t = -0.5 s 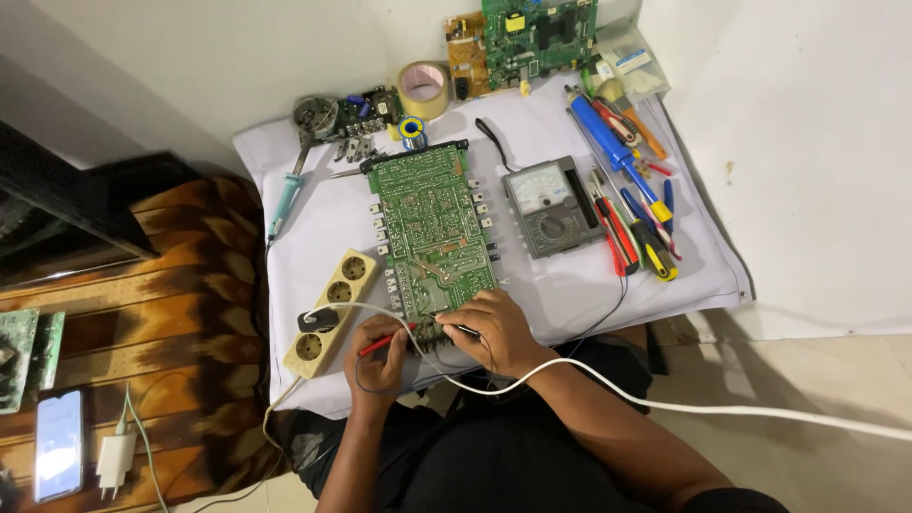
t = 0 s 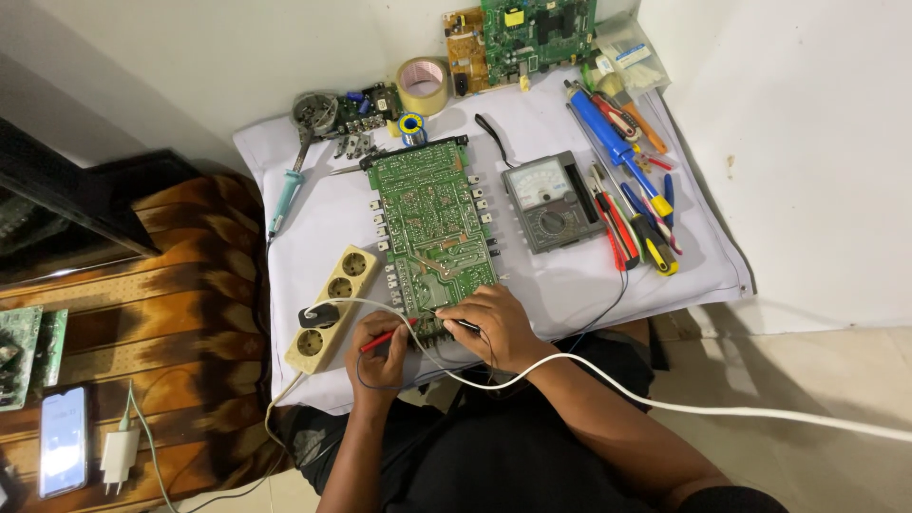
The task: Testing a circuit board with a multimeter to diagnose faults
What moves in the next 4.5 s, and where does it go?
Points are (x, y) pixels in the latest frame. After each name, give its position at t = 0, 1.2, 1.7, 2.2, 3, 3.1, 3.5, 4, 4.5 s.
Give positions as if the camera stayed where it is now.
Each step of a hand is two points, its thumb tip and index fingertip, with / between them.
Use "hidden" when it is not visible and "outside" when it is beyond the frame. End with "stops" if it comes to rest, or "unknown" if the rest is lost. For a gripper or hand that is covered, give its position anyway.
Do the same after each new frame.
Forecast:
red multimeter probe: (385, 338) (384, 337) (378, 341) (375, 341) (372, 344) (372, 344) (374, 341) (374, 342) (365, 345)
left hand: (406, 324)/(397, 325) (404, 326)/(399, 325) (396, 328)/(392, 329) (394, 328)/(389, 333) (389, 327)/(385, 335) (389, 327)/(385, 335) (390, 327)/(385, 335) (392, 332)/(388, 337) (375, 335)/(378, 336)
right hand: (446, 323)/(438, 317) (458, 325)/(454, 319) (460, 327)/(456, 319) (453, 344)/(448, 338) stops

